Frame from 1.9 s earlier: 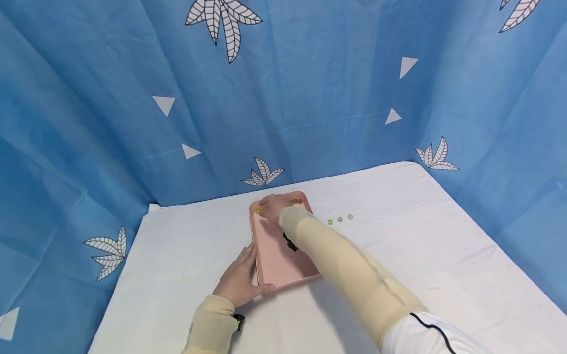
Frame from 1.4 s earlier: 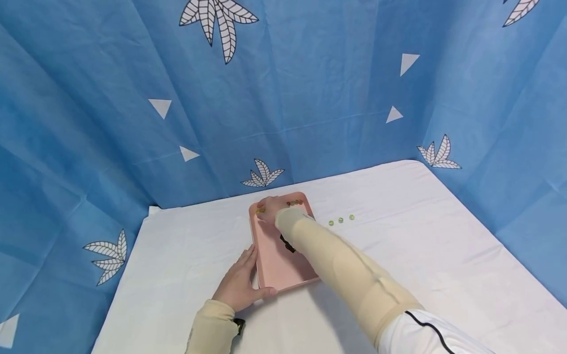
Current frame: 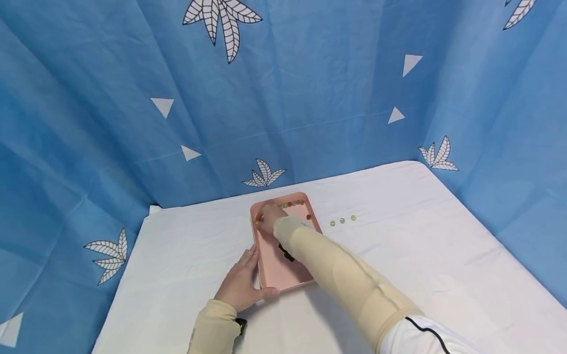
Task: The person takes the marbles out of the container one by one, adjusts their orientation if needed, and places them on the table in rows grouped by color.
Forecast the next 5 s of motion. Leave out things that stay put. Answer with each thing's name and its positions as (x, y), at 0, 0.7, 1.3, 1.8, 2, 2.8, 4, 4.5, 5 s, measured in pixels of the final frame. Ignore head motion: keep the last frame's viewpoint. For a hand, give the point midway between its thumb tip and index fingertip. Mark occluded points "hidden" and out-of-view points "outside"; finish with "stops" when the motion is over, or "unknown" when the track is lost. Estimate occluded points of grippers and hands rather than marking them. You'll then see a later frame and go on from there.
yellow-green glass marble: (259, 220) (256, 216) (316, 195) (351, 196) (357, 202) (362, 214) stops
right hand: (252, 223) (251, 217) (311, 197) (348, 199) (353, 204) (359, 215) (360, 213) (344, 200) (316, 198)

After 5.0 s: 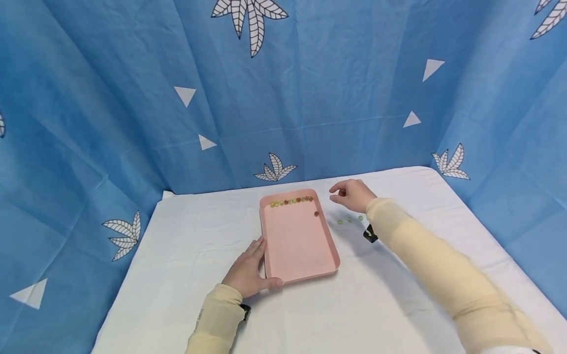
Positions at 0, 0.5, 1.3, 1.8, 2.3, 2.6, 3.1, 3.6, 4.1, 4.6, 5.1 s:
yellow-green glass marble: (272, 205) (272, 205) (272, 205) (272, 205) (272, 205) (273, 205) (275, 211) (272, 213) (269, 216) (271, 209) (300, 198)
right hand: (327, 196) (301, 197) (278, 203) (271, 204) (268, 206) (268, 206) (270, 213) (265, 217) (261, 220) (265, 210) (296, 200)

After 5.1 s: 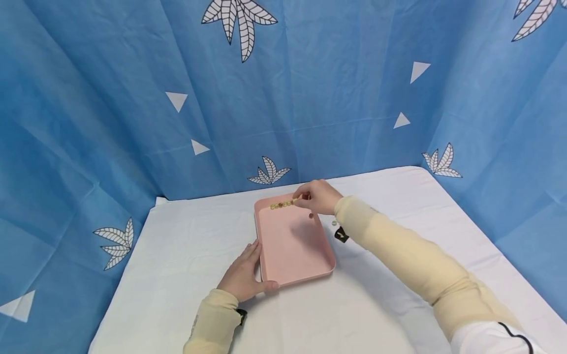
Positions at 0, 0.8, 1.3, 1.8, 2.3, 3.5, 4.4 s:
yellow-green glass marble: (293, 200) (360, 194) (377, 206) (378, 212) stops
right hand: (290, 202) (357, 195) (375, 207) (376, 213) (373, 215) (344, 195) (289, 197)

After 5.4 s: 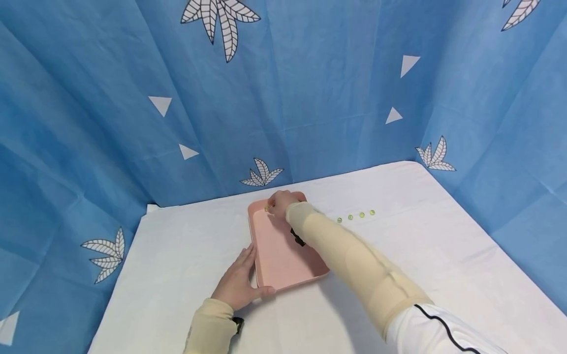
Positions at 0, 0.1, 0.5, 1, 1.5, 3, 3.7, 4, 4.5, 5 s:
pale green glass marble: (270, 208) (270, 208) (270, 208) (270, 210) (271, 204) (361, 195) (383, 204) (380, 208) stops
right hand: (264, 207) (264, 209) (264, 210) (267, 211) (266, 206) (359, 195) (380, 204) (377, 208) (375, 209) (378, 199)

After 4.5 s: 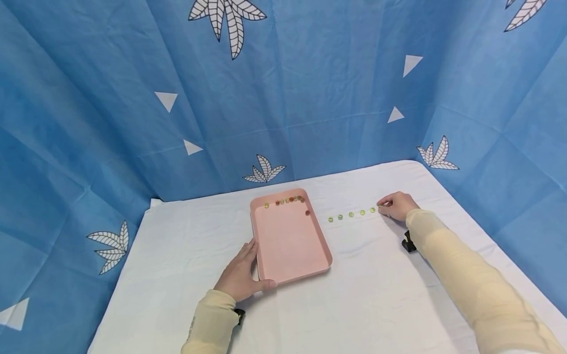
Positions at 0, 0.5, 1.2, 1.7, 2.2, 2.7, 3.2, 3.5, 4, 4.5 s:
pink plastic tray: (290, 236) (290, 236) (290, 236) (290, 237) (294, 249) (299, 266) (304, 278) (305, 282) stops
right hand: (376, 207) (380, 197) (325, 223) (316, 231) (321, 244) (328, 261) (334, 273) (336, 277) (336, 274) (334, 254)

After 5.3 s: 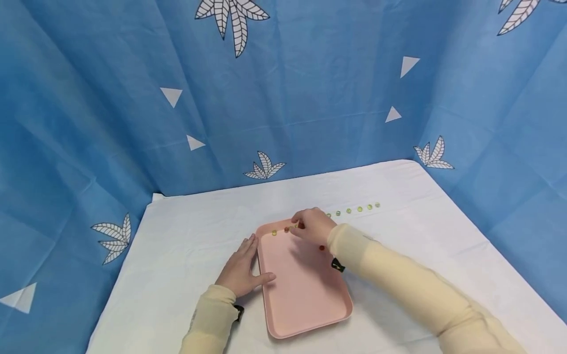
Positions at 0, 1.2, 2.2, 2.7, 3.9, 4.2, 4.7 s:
yellow-green glass marble: (274, 232) (274, 232) (264, 238) (263, 237) (348, 196) (371, 192) (391, 197)
right hand: (288, 227) (275, 237) (260, 239) (256, 239) (346, 198) (369, 193) (390, 197)

